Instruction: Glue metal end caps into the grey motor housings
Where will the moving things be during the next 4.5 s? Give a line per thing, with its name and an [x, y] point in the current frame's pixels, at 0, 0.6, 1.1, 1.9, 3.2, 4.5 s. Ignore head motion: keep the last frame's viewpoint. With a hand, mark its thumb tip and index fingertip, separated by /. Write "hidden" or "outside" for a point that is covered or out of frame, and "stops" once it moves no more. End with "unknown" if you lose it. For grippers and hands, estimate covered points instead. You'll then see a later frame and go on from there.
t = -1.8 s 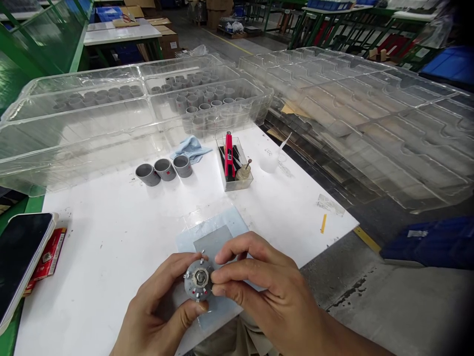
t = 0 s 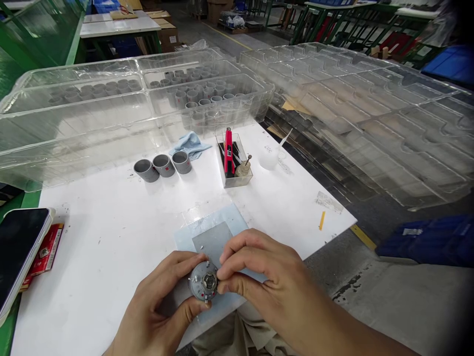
grey motor housing with metal end cap: [204, 281] [168, 253] [169, 253] [169, 255] [187, 267] [192, 276]
small metal pin: [202, 246] [202, 246] hidden hidden [202, 264] [210, 272]
left hand: [204, 294]/[208, 261] [174, 262]/[169, 238] [173, 264]/[172, 239] [171, 266]/[173, 240] [192, 281]/[185, 246] [197, 289]/[192, 253]
right hand: [217, 277]/[219, 282] [218, 243]/[210, 242] [202, 246]/[206, 253] [201, 251]/[192, 247] [212, 261]/[204, 268] [217, 272]/[212, 279]

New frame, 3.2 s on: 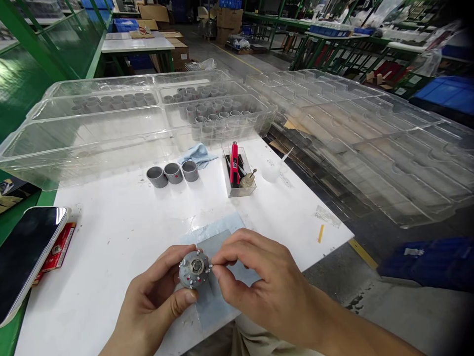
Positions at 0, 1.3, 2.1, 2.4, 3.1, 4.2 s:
grey motor housing with metal end cap: [195, 270] [199, 279] [199, 279] [200, 279] [200, 284] [201, 285]
small metal pin: [210, 267] [217, 276] [216, 276] [216, 277] hidden hidden
left hand: [200, 284]/[193, 250] [204, 291]/[200, 257] [205, 295]/[199, 258] [204, 295]/[199, 259] [202, 304]/[201, 263] [203, 308]/[203, 266]
right hand: [220, 265]/[213, 270] [224, 275]/[219, 282] [223, 281]/[219, 277] [223, 282]/[218, 278] [222, 289]/[220, 288] [222, 291]/[221, 290]

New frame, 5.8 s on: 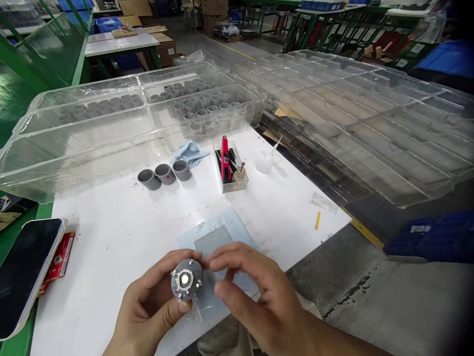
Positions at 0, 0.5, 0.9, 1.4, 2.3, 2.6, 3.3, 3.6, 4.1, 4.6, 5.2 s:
grey motor housing with metal end cap: [187, 280] [201, 286] [204, 286] [206, 285] [208, 288] [209, 289] [207, 287] [208, 292] [210, 292] [208, 291] [212, 295]
left hand: [195, 295]/[190, 255] [200, 298]/[204, 262] [203, 299]/[205, 262] [204, 301]/[207, 264] [205, 303]/[205, 263] [206, 303]/[207, 263] [204, 305]/[204, 266] [212, 292]/[208, 244] [207, 308]/[207, 269] [208, 307]/[207, 267] [205, 311]/[205, 271]
right hand: [220, 287]/[211, 272] [217, 299]/[198, 262] [217, 300]/[200, 268] [217, 294]/[203, 268] [226, 299]/[205, 268] [224, 306]/[204, 270] [220, 296]/[203, 267] [225, 295]/[205, 272] [226, 302]/[206, 271] [223, 296]/[205, 272] [231, 307]/[205, 274]

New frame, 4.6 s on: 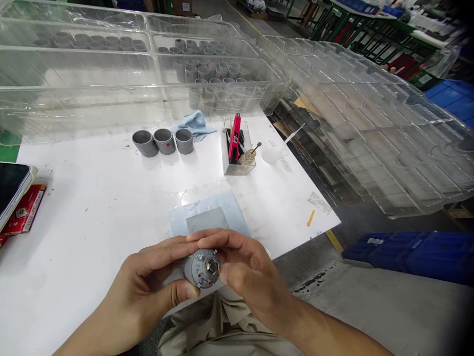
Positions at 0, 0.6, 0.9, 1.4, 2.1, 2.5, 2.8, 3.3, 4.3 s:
grey motor housing with metal end cap: [202, 268] [205, 272] [204, 272] [199, 266] [200, 273] [200, 276] [199, 277] [199, 277] [192, 269]
left hand: [198, 283]/[203, 244] [193, 286]/[199, 248] [192, 285]/[200, 247] [192, 284]/[200, 239] [195, 288]/[202, 245] [193, 293]/[204, 250] [193, 296]/[202, 250] [191, 295]/[199, 250] [191, 292]/[190, 250]
right hand: [218, 274]/[203, 249] [226, 286]/[203, 250] [223, 285]/[204, 251] [218, 273]/[202, 240] [225, 286]/[209, 248] [221, 287]/[206, 252] [220, 290]/[205, 252] [222, 289]/[207, 255] [225, 268]/[226, 276]

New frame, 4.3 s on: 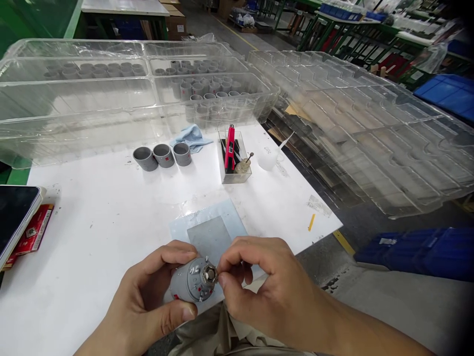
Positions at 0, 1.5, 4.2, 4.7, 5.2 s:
grey motor housing with metal end cap: [193, 281] [189, 269] hidden hidden hidden
left hand: [192, 304]/[190, 262] [187, 283]/[192, 249] unknown
right hand: [225, 278]/[226, 286] [241, 251]/[237, 257] unknown

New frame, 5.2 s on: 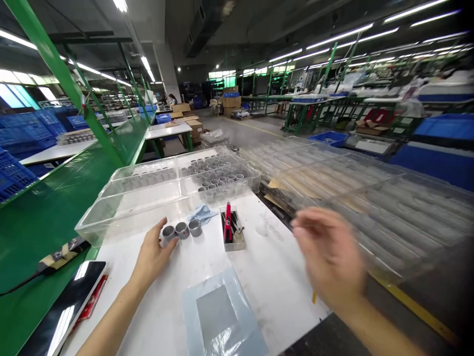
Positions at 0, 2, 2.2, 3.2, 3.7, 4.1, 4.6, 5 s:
grey tube housing with red mark: [170, 234] [172, 250] [172, 250] [172, 250] hidden hidden hidden hidden
white glue bottle: [261, 226] [250, 311] [222, 334] hidden hidden hidden outside outside
red utility knife: [228, 222] [228, 222] [228, 222] [262, 201] [370, 321] outside [412, 353] [399, 338]

